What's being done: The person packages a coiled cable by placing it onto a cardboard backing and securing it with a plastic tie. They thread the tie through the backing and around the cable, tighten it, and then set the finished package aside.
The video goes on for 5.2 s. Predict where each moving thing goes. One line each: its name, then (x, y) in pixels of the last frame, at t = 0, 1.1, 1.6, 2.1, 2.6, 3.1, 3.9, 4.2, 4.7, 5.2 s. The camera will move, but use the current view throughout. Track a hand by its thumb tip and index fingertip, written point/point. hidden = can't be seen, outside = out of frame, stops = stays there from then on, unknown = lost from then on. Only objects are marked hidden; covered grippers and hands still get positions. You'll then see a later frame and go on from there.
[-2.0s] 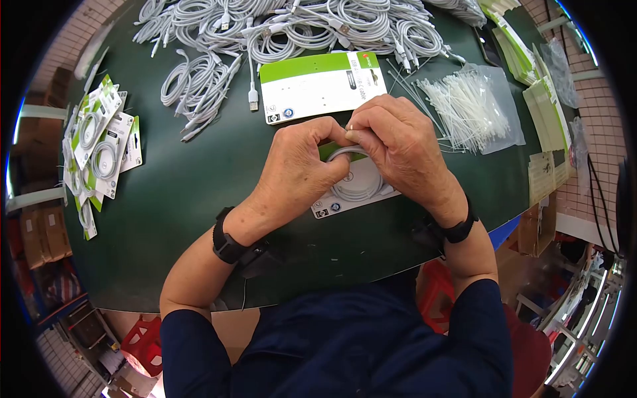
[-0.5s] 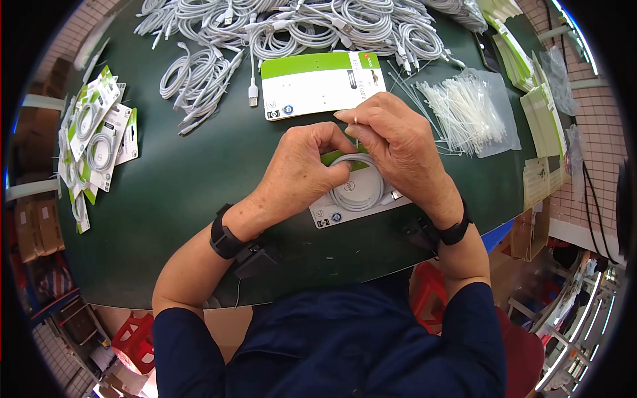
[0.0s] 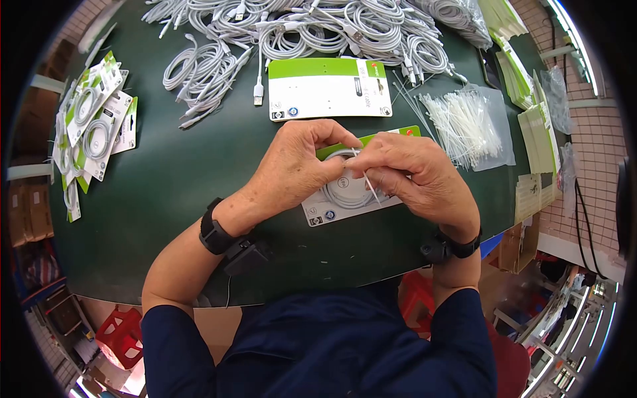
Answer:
green and white cardboard backing: (362, 179) (356, 169) (357, 172) (360, 169) (373, 162) (373, 166) (379, 198) (371, 196) (383, 195) (365, 177)
coiled white USB cable: (348, 179) (345, 170) (344, 173) (349, 171) (356, 168) (356, 171) (356, 196) (361, 197) (371, 202) (350, 173)
white plastic zip tie: (367, 181) (356, 152) (351, 152) (352, 149) (357, 143) (360, 146) (367, 148) (364, 153) (367, 149) hidden
left hand: (346, 163)/(353, 148) (330, 151)/(349, 138) (332, 153)/(349, 141) (328, 152)/(348, 140) (335, 147)/(356, 131) (333, 150)/(357, 135) (352, 199)/(382, 166) (349, 204)/(364, 186) (354, 197)/(380, 179) (345, 162)/(358, 130)
right hand: (368, 180)/(352, 169) (371, 167)/(374, 164) (364, 170)/(360, 165) (418, 115)/(426, 107) (366, 180)/(371, 139) (369, 178)/(372, 142) (376, 140)/(379, 139) (377, 143)/(379, 142) (383, 136)/(373, 118) (370, 177)/(354, 129)

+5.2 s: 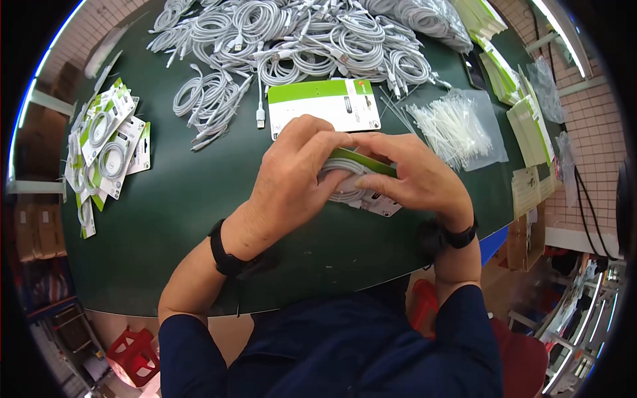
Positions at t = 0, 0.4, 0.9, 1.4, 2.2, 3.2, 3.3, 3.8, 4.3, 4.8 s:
green and white cardboard backing: (356, 183) (350, 152) (346, 145) (339, 145) (353, 135) (331, 145) (330, 144) (332, 139) (337, 160) (314, 122)
coiled white USB cable: (343, 180) (343, 144) (339, 140) (335, 139) (352, 129) (333, 143) (332, 143) (335, 144) (345, 171) (327, 132)
white plastic zip tie: hidden hidden hidden hidden hidden hidden hidden (402, 115) (402, 113) (405, 132)
left hand: (339, 172)/(346, 142) (352, 180)/(359, 152) (348, 173)/(344, 155) (342, 167)/(343, 155) (323, 123)/(294, 87) (319, 131)/(321, 118) (320, 128)/(320, 114) (322, 130)/(318, 114) (323, 146)/(336, 144) (307, 137)/(310, 108)
right hand: (361, 183)/(344, 142) (360, 145)/(354, 114) (353, 145)/(354, 113) (350, 144)/(347, 132) (374, 127)/(365, 123) (358, 142)/(352, 121) (378, 121)/(377, 104) (408, 124)/(412, 117) (408, 119)/(414, 112) (403, 110)/(407, 93)

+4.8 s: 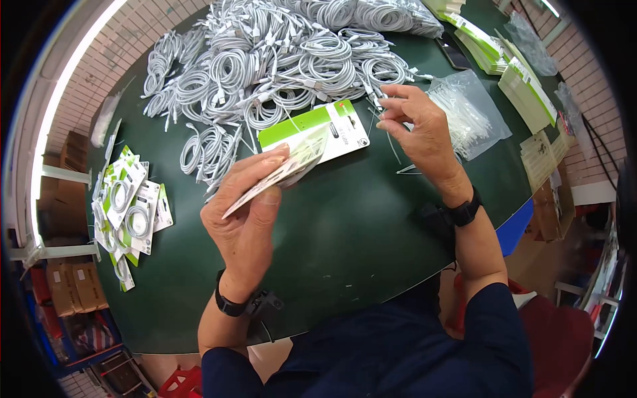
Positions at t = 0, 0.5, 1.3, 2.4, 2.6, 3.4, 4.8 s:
green and white cardboard backing: (284, 171) (291, 159) (300, 158) (299, 163) (297, 164) (300, 166) (324, 193)
coiled white USB cable: (297, 176) hidden hidden hidden hidden hidden (330, 203)
white plastic zip tie: (390, 142) (375, 143) (355, 151) (361, 164) (364, 180) (360, 184) (313, 150)
left hand: (280, 186)/(277, 159) (301, 174)/(290, 155) (308, 177)/(300, 158) (314, 182)/(303, 164) (322, 184)/(299, 176) (323, 188)/(303, 180) (302, 184)/(304, 174)
right hand: (383, 121)/(381, 104) (376, 130)/(375, 119) (356, 159)/(351, 145) (373, 179)/(388, 173) (378, 187)/(391, 178) (372, 188)/(381, 180) (367, 183)/(379, 150)

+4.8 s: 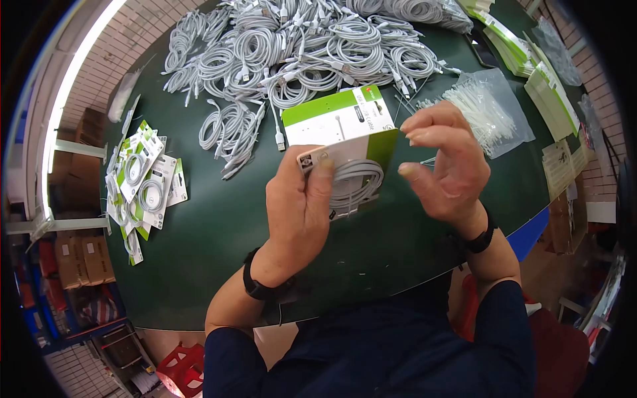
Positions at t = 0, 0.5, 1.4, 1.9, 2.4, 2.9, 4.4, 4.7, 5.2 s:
green and white cardboard backing: (348, 174) (356, 192) (354, 184) (350, 177) (350, 177) (361, 191) stops
white plastic zip tie: (340, 129) (344, 196) (376, 187) (368, 205) (379, 198) (372, 154) (367, 181) stops
left hand: (327, 163)/(329, 153) (331, 157)/(340, 142) (353, 175)/(350, 150) (340, 165)/(340, 144) (341, 167)/(342, 143) (357, 175)/(358, 152) (353, 174)/(349, 148) (354, 175)/(351, 150) (356, 175)/(352, 152)
right hand: (394, 167)/(409, 133) (372, 187)/(359, 175) (372, 176)/(372, 170) (364, 201)/(361, 194) (358, 199)/(368, 193) (369, 165)/(375, 158) (373, 174)/(371, 168) (373, 171)/(370, 164) (372, 170)/(368, 164)

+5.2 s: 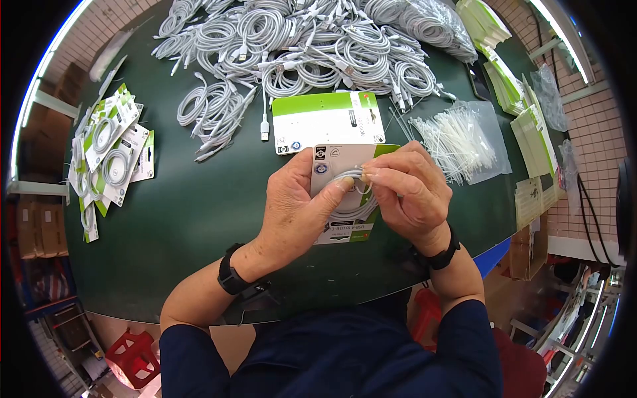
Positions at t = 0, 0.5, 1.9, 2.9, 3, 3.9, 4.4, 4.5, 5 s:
green and white cardboard backing: (350, 194) (348, 196) (388, 211) (360, 212) (349, 208) (357, 174) (338, 176) (329, 184) (76, 118)
coiled white USB cable: (350, 195) (348, 197) (394, 217) (363, 218) (354, 212) (359, 170) (344, 174) (333, 177) (75, 122)
white plastic zip tie: (363, 189) (357, 190) (371, 212) (355, 202) (347, 194) (349, 141) hidden hidden hidden
left hand: (350, 180)/(348, 156) (347, 182)/(346, 157) (364, 211)/(362, 182) (359, 195)/(345, 178) (351, 184)/(341, 165) (332, 163)/(324, 128) (333, 175)/(325, 146) (317, 172)/(310, 146) (102, 123)/(106, 122)
right hand: (366, 177)/(369, 171) (362, 183)/(362, 175) (371, 181)/(378, 188) (393, 129)/(392, 137) (422, 115)/(414, 122) (364, 158)/(358, 142) (368, 156)/(365, 118) (366, 161)/(363, 120) (356, 165)/(349, 140)

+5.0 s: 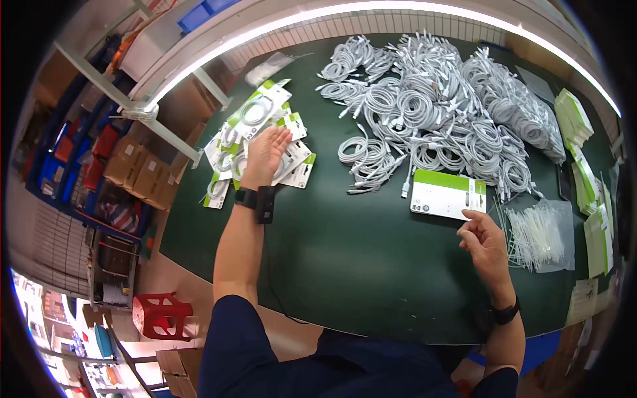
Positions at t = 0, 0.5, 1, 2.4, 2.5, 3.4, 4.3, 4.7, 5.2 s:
green and white cardboard backing: (257, 109) (266, 99) (266, 99) hidden hidden hidden hidden hidden hidden
coiled white USB cable: (353, 150) (356, 149) (355, 140) (469, 210) (465, 214) (443, 231) (478, 211) (470, 213) (465, 208)
left hand: (275, 126)/(276, 127) (364, 158)/(355, 147) (358, 145)/(361, 151) (449, 200)/(459, 198) (446, 199)/(456, 197) (448, 222)/(451, 214) (478, 255)/(498, 218) (466, 242)/(484, 224) (465, 233)/(475, 224)
right hand: (463, 232)/(462, 214) (461, 234)/(458, 221) (458, 235)/(456, 225) (485, 214)/(467, 208) (485, 214)/(463, 211) (457, 235)/(446, 235) (497, 214)/(481, 229) (484, 227)/(484, 198) (473, 235)/(480, 223)

